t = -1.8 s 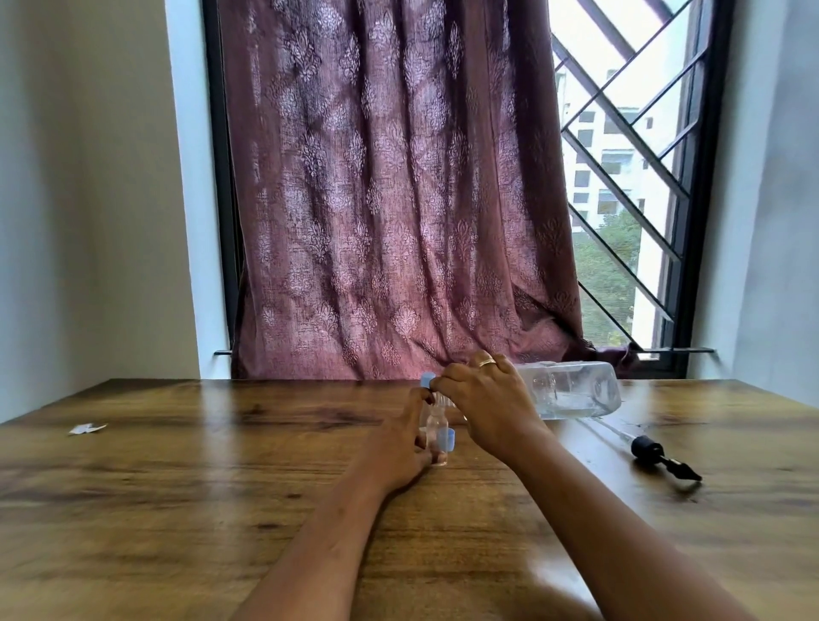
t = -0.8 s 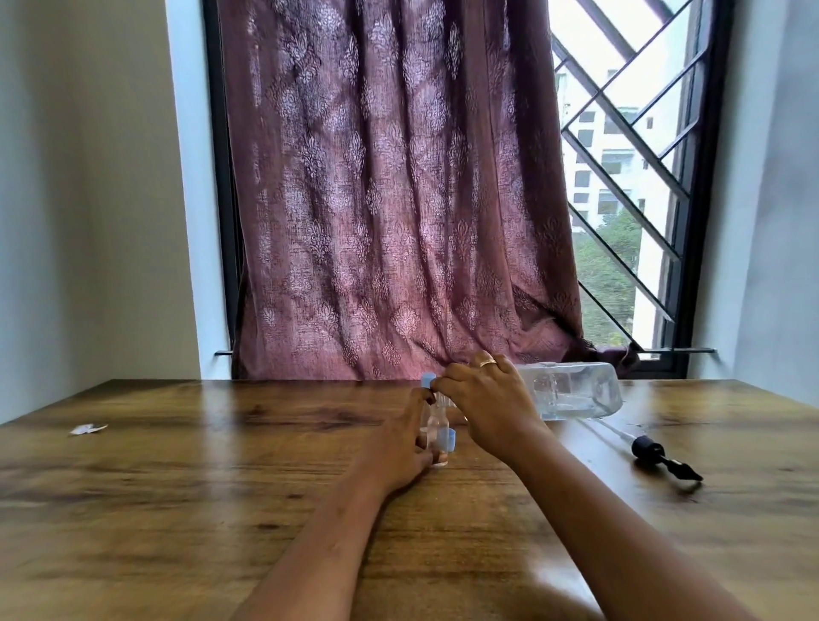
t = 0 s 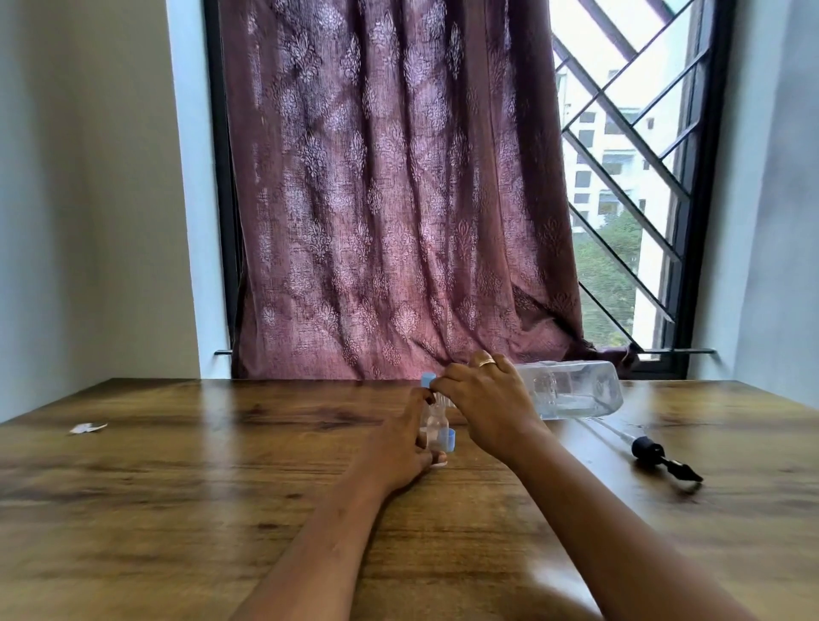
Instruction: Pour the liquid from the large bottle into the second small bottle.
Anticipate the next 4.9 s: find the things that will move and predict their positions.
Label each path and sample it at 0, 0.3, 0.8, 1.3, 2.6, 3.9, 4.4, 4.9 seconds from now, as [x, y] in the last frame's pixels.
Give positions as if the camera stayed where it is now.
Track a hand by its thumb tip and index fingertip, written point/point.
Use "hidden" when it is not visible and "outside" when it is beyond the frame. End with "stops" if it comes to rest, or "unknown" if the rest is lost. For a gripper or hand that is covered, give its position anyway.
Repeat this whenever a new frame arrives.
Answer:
large clear plastic bottle: [548, 391] [547, 392] [549, 391] [548, 393] [548, 393] [550, 414] [559, 414] [549, 400]
left hand: [443, 454]/[435, 389] [445, 454]/[436, 392] [446, 454]/[434, 390] [444, 455]/[434, 388] [443, 456]/[436, 392] [438, 454]/[431, 389] [437, 453]/[436, 395] [442, 454]/[436, 419]
right hand: [474, 423]/[441, 403] [469, 414]/[436, 392] [465, 405]/[431, 384] [460, 432]/[440, 401] [469, 406]/[430, 385] [448, 415]/[433, 382] [470, 410]/[443, 371] [462, 411]/[432, 381]

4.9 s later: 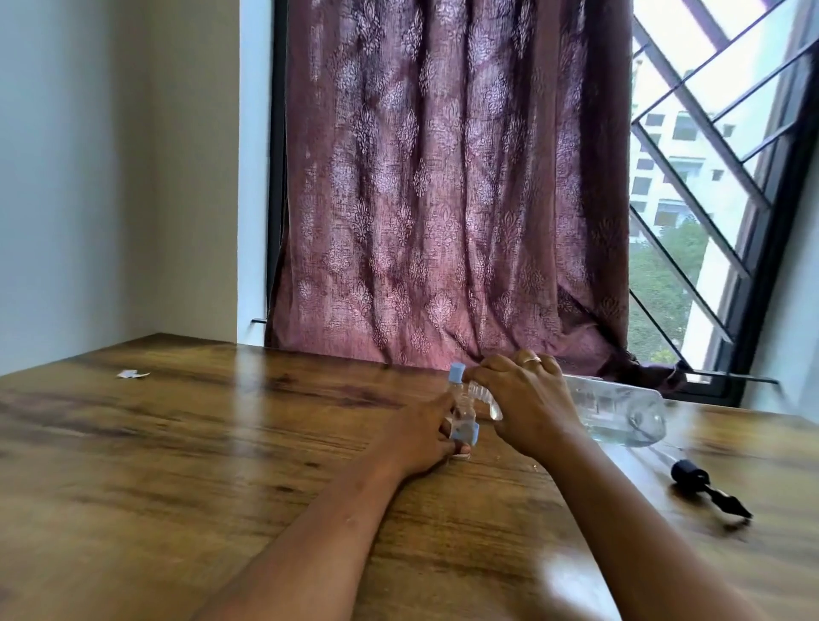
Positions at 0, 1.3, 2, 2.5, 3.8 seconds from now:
left hand: [464, 446]/[461, 410] [470, 449]/[466, 410] [471, 447]/[467, 403] [467, 446]/[469, 376] [467, 445]/[467, 375]
right hand: [489, 405]/[462, 371] [505, 394]/[460, 368] stops

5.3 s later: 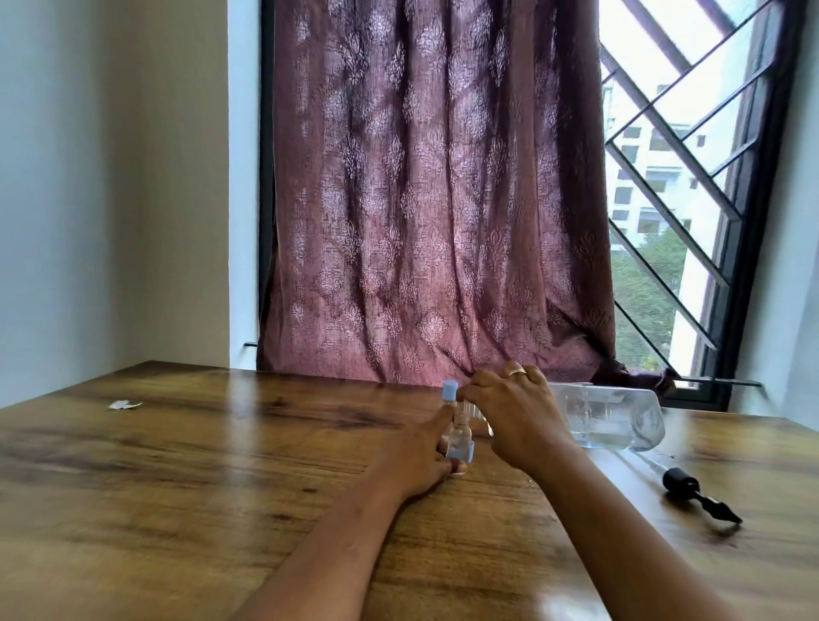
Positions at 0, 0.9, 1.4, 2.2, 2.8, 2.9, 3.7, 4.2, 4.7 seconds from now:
left hand: [464, 464]/[461, 401] [464, 463]/[458, 400] [464, 465]/[461, 430] [462, 467]/[461, 434] stops

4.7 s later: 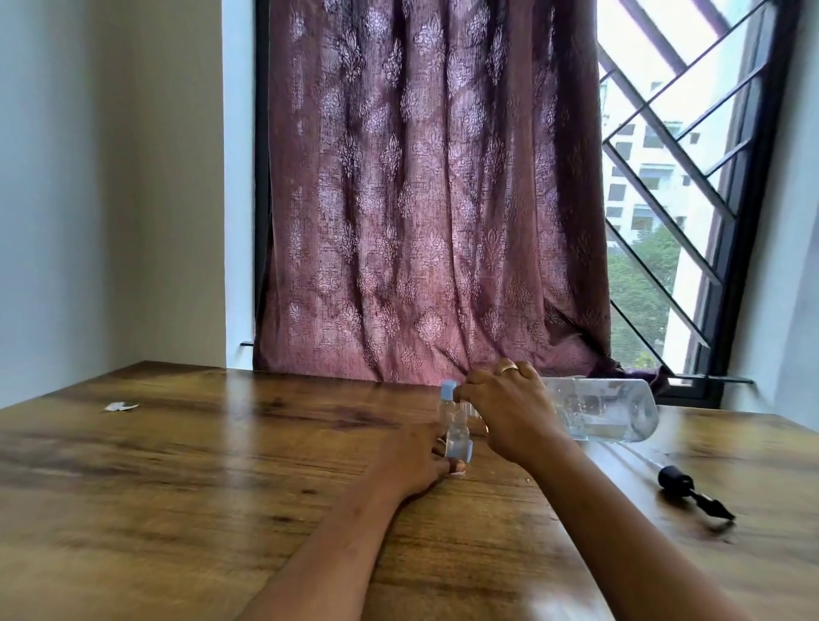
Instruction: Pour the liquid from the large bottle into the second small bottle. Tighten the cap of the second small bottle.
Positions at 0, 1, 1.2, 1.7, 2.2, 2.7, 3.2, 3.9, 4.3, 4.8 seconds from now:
large clear plastic bottle: [573, 408] [549, 418] [548, 421] [559, 416] stops
small clear bottle: [457, 443] [448, 441] [428, 424] [410, 420] [432, 432] [448, 445] [451, 446] [459, 450] [463, 450] [453, 447]
small light blue cap: [467, 451] [467, 451] [467, 451] [465, 437] [464, 426] [450, 404] [456, 412] [466, 412] [473, 414] [463, 416]
left hand: [462, 466]/[459, 437] [456, 449]/[448, 431] [436, 429]/[428, 414] [423, 421]/[404, 410] [444, 436]/[431, 425] [457, 445]/[447, 429] [459, 451]/[454, 430] [462, 459]/[459, 438] [466, 459]/[463, 431] [458, 460]/[457, 438]
right hand: [485, 403]/[449, 385] [518, 354]/[560, 310] [518, 350]/[552, 301] [465, 453]/[456, 448] [468, 425]/[456, 413] [453, 418]/[448, 401] [439, 417]/[457, 390] [438, 413]/[450, 402] [447, 420]/[470, 417] [467, 416]/[442, 401]

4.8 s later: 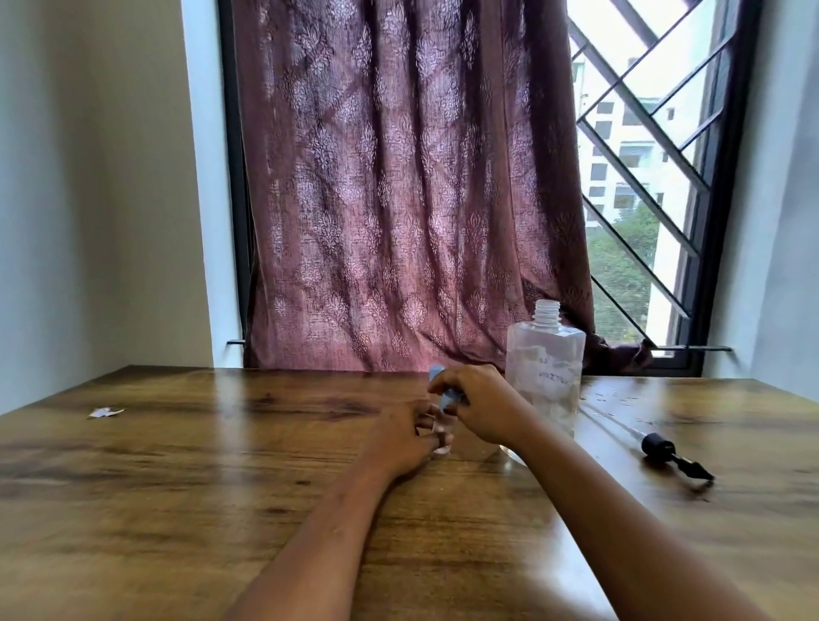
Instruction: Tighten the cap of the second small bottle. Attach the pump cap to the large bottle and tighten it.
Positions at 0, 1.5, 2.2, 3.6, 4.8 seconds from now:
large clear plastic bottle: [544, 389] [544, 389] [544, 389] [518, 390] [537, 387]
small clear bottle: [443, 429] [397, 406] [403, 404] stops
small light blue cap: [450, 398] [397, 379] [403, 375] stops
black pump cap with tube: [659, 448] [659, 448] [659, 448] [670, 126] [549, 299]
left hand: [448, 442]/[446, 420] [396, 421]/[388, 418] [425, 422]/[419, 399] [552, 416]/[470, 356] [570, 423]/[495, 350]
right hand: [455, 398]/[430, 385] [441, 428]/[429, 402] [567, 354]/[557, 347] [685, 81]/[679, 96] [544, 279]/[530, 294]

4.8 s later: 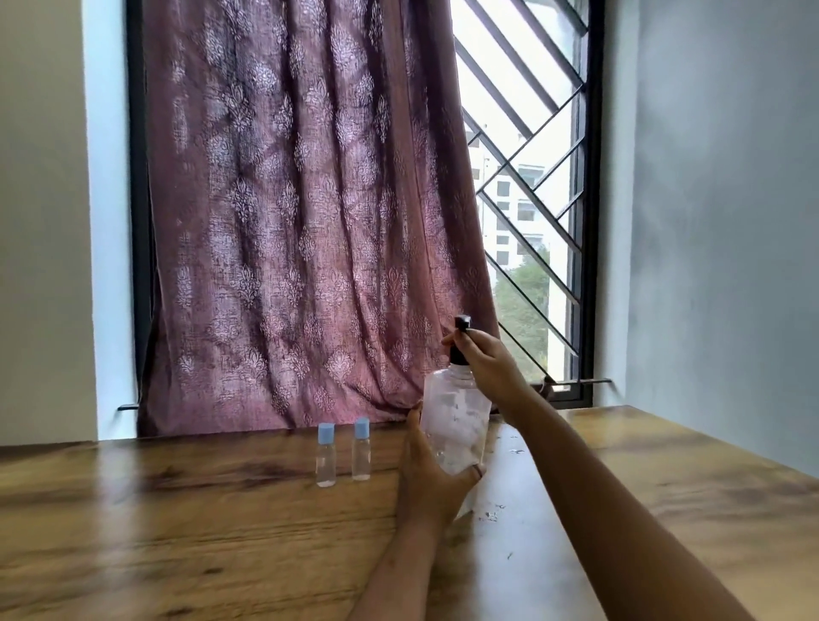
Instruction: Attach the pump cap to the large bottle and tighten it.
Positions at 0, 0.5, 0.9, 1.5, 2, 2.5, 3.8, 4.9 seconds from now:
large clear plastic bottle: [454, 435] [456, 439] [454, 442] [454, 442] [454, 442] [457, 441] [460, 444] [524, 446]
black pump cap with tube: [461, 351] [465, 353] [455, 351] [457, 352] [456, 354] [462, 351] [464, 356] [526, 356]
left hand: [486, 467]/[416, 401] [488, 465]/[422, 400] [486, 464]/[414, 406] [487, 468]/[416, 404] [489, 466]/[417, 404] [489, 465]/[419, 401] [491, 467]/[420, 402] [525, 509]/[493, 433]
right hand: [455, 334]/[444, 347] [433, 362]/[462, 347] [442, 366]/[440, 344] [448, 364]/[442, 349] [450, 361]/[440, 347] [442, 360]/[446, 345] [439, 355]/[445, 348] [494, 417]/[527, 343]

